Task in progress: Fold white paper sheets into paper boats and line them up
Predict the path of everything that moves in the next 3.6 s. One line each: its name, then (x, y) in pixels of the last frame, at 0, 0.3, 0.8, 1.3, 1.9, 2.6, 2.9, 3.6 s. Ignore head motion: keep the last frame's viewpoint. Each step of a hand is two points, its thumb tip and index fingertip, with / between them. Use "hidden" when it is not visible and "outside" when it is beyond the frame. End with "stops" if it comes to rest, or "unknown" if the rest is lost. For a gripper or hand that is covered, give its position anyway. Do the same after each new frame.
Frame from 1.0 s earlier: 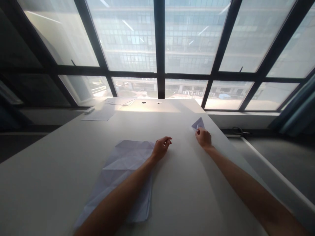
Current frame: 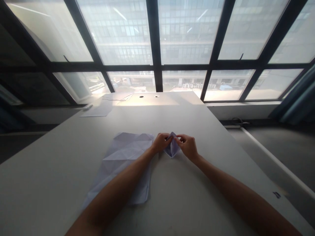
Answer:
white origami paper sheet: (172, 146) (174, 147) (175, 148) (177, 144) (174, 139) (172, 136) (172, 136) (173, 145)
left hand: (173, 137)/(172, 142) (175, 139)/(174, 143) (176, 140)/(175, 144) (176, 138)/(176, 142) (171, 132)/(173, 129) (167, 128)/(170, 130) (166, 129)/(169, 131) (172, 135)/(172, 137)
right hand: (175, 138)/(175, 137) (175, 139)/(175, 137) (177, 138)/(176, 140) (185, 131)/(185, 136) (178, 139)/(179, 142) (182, 137)/(183, 141) (180, 139)/(182, 143) (178, 139)/(178, 142)

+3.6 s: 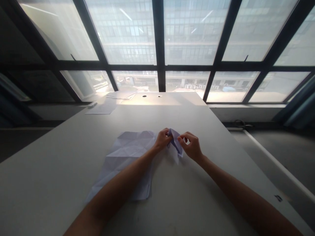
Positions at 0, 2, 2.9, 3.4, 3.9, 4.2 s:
white origami paper sheet: (175, 144) (177, 137) (183, 135) (181, 129) (181, 129) (186, 133)
left hand: (173, 135)/(174, 137) (165, 126)/(168, 130) (170, 131)/(165, 123) (177, 140)/(175, 125) (175, 136)/(170, 123) (175, 141)/(173, 132)
right hand: (179, 138)/(180, 142) (193, 130)/(194, 136) (203, 127)/(203, 130) (192, 131)/(196, 127) (200, 130)/(202, 128) (208, 129)/(210, 128)

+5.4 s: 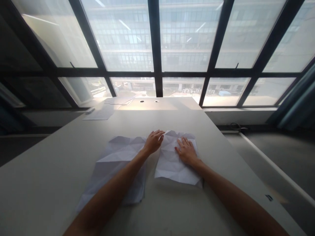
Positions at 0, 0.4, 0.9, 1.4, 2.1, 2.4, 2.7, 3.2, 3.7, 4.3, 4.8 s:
stack of creased white sheets: (118, 168) (102, 175) (98, 177) stops
left hand: (163, 137)/(167, 133) (153, 139)/(155, 136) (173, 147)/(175, 140) (171, 153)/(172, 143) (171, 153)/(172, 143) unknown
right hand: (176, 147)/(178, 140) (176, 148)/(177, 140) (174, 149)/(175, 140) (181, 143)/(182, 136) (174, 147)/(175, 138) (182, 142)/(184, 135) (179, 141)/(178, 132) (174, 143)/(177, 136) (183, 142)/(184, 133) (181, 170)/(181, 156) (175, 154)/(175, 144)

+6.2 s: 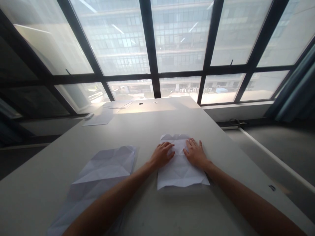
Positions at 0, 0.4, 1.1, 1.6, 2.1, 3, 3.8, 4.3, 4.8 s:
left hand: (174, 152)/(176, 146) (177, 158)/(178, 145) unknown
right hand: (185, 149)/(186, 141) (178, 153)/(176, 143) (186, 144)/(189, 136) (177, 154)/(175, 144) (183, 148)/(184, 140) (177, 153)/(177, 143) (180, 151)/(177, 142) (180, 151)/(179, 142) (183, 148)/(183, 141)

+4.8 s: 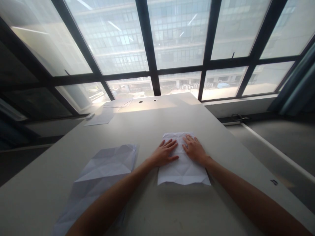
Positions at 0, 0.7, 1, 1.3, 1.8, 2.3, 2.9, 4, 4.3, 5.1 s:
white origami paper sheet: (181, 159) (181, 157) (181, 157) (181, 157) (181, 156) (182, 155) (179, 154) (180, 144) (179, 143) (178, 142)

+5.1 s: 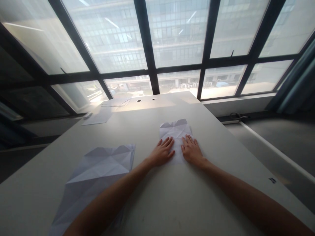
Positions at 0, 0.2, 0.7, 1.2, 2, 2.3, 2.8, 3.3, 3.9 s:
left hand: (175, 152)/(175, 140) (175, 152)/(175, 141) (176, 154)/(178, 142) (178, 160)/(181, 145) (174, 150)/(171, 138) (174, 150)/(171, 138) (170, 146)/(171, 140) (167, 142)/(167, 142) (163, 135)/(160, 134)
right hand: (183, 146)/(183, 137) (186, 142)/(187, 135) (180, 147)/(178, 139) (181, 146)/(179, 139) (181, 146)/(181, 137) (181, 146)/(181, 138) (182, 145)/(181, 142) (183, 143)/(183, 144) (185, 137)/(186, 135)

